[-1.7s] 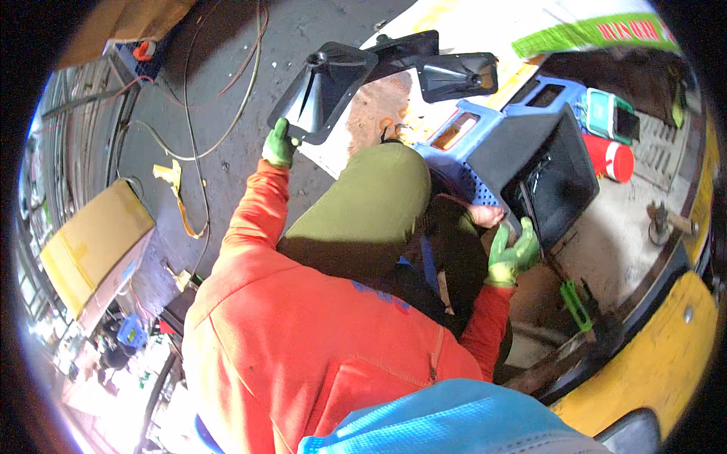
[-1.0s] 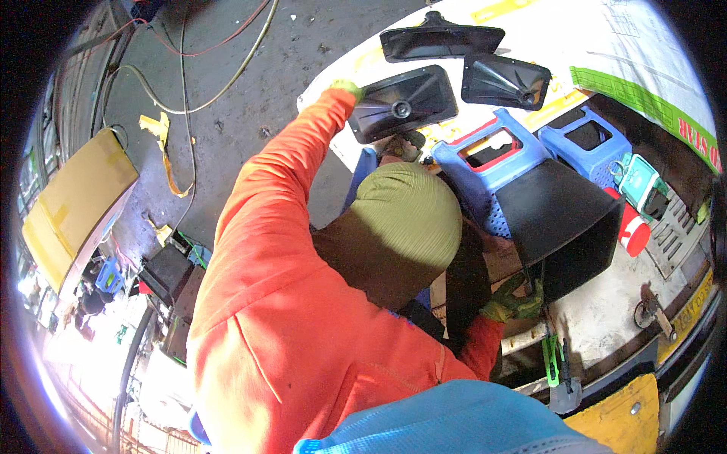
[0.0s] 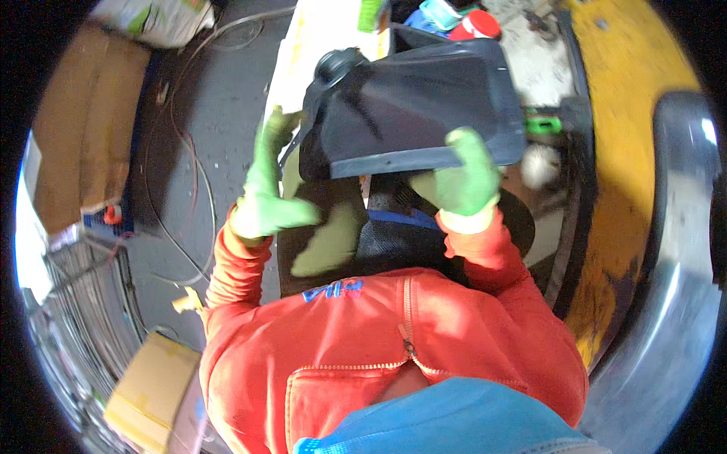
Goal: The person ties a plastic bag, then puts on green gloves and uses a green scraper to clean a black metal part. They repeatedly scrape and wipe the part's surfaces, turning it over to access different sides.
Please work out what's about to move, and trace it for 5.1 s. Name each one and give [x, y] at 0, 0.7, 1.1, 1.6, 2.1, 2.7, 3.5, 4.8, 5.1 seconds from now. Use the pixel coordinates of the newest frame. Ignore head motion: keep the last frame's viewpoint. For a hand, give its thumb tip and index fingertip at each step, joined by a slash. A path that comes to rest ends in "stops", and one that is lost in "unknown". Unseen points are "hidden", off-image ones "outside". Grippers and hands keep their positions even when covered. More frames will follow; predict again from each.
black horn-shaped part: [409, 110] [237, 170] [304, 158] [317, 185] [318, 196] [341, 265] [300, 304] [353, 278] [348, 279]
green-handled scraper knife: [542, 125] [527, 118] [551, 215] [421, 220] [457, 222] [427, 227] [410, 291] [448, 299] [450, 327]
left hand: [325, 207]/[289, 110] [209, 209]/[222, 175] [257, 185]/[283, 131] [379, 197]/[364, 159] [389, 223]/[385, 189] [355, 291]/[390, 239] [344, 319]/[374, 292] [347, 256]/[351, 246] [344, 261]/[343, 255]
right hand: [434, 153]/[440, 133] [519, 99]/[527, 101] [554, 191]/[553, 175] [425, 208]/[426, 185] [448, 189]/[455, 179] [436, 212]/[424, 187] [418, 268]/[418, 253] [433, 299]/[425, 279] [438, 311]/[441, 309]

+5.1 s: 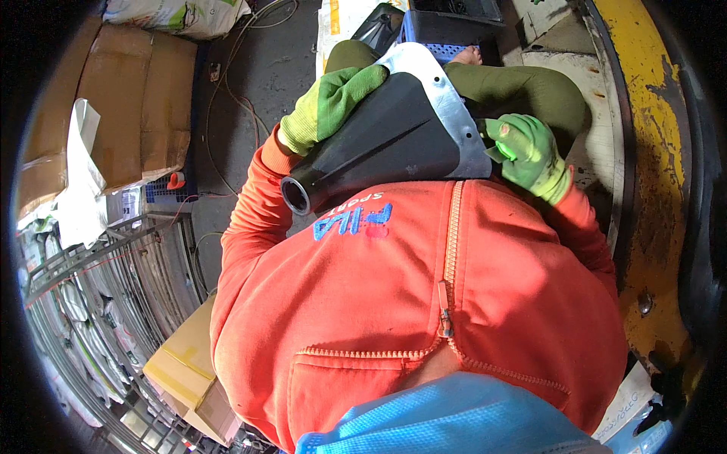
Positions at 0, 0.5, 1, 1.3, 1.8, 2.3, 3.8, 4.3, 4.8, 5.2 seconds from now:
black horn-shaped part: [392, 131] [411, 143] [386, 66] [379, 106] [411, 97] [424, 65] [416, 120] [370, 95] [382, 104] [401, 84]
green-handled scraper knife: [502, 136] [484, 29] [532, 96] [507, 146] [474, 36] [507, 2] [531, 73] [534, 127] [475, 124] [448, 7]
left hand: [375, 77]/[380, 92] [426, 89]/[421, 99] [260, 27]/[263, 12] outside/[319, 3] outside outside [377, 46]/[383, 38] [300, 2]/outside [323, 7]/[328, 6] outside
right hand: [490, 142]/[488, 123] [460, 43]/[456, 33] [513, 92]/[502, 74] [489, 140]/[482, 123] [467, 33]/[459, 22] [485, 6]/[470, 6] [513, 79]/[496, 80] [508, 115]/[499, 94] [463, 119]/[452, 96] [443, 5]/outside

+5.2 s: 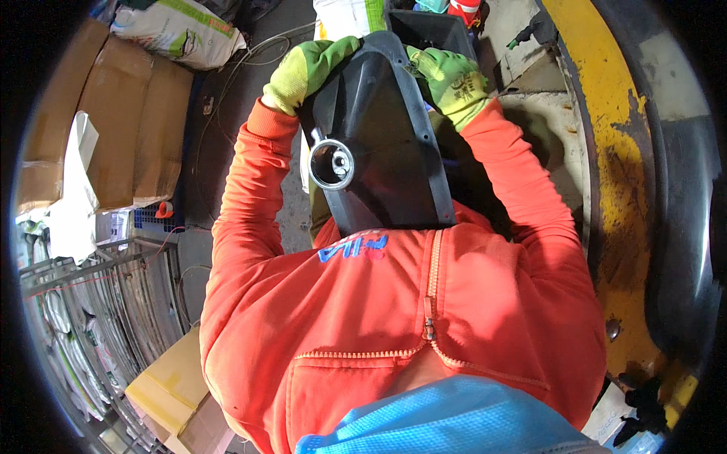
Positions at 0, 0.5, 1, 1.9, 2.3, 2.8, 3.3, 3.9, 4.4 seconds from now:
black horn-shaped part: [377, 142] [353, 101] [360, 30] [403, 11] [439, 42] [420, 45] [426, 38] [427, 43] [427, 44]
green-handled scraper knife: [423, 66] [528, 77] [520, 41] stops
bent metal rod tool: hidden hidden [438, 63] [495, 37] [495, 55] [486, 63] [474, 50] [456, 34] [455, 38]
left hand: [355, 46]/[353, 52] [279, 50]/[284, 52] [327, 68]/[315, 65] [354, 16]/[358, 26] [396, 35]/[390, 48] [387, 46]/[365, 44] [449, 37]/[438, 24] stops
right hand: [418, 63]/[409, 49] [528, 52]/[529, 53] [446, 62]/[445, 59] [496, 57]/[488, 59] [483, 67]/[493, 68] [478, 71]/[480, 74] [476, 31]/[473, 34] [463, 41]/[467, 49] [464, 46]/[467, 53]

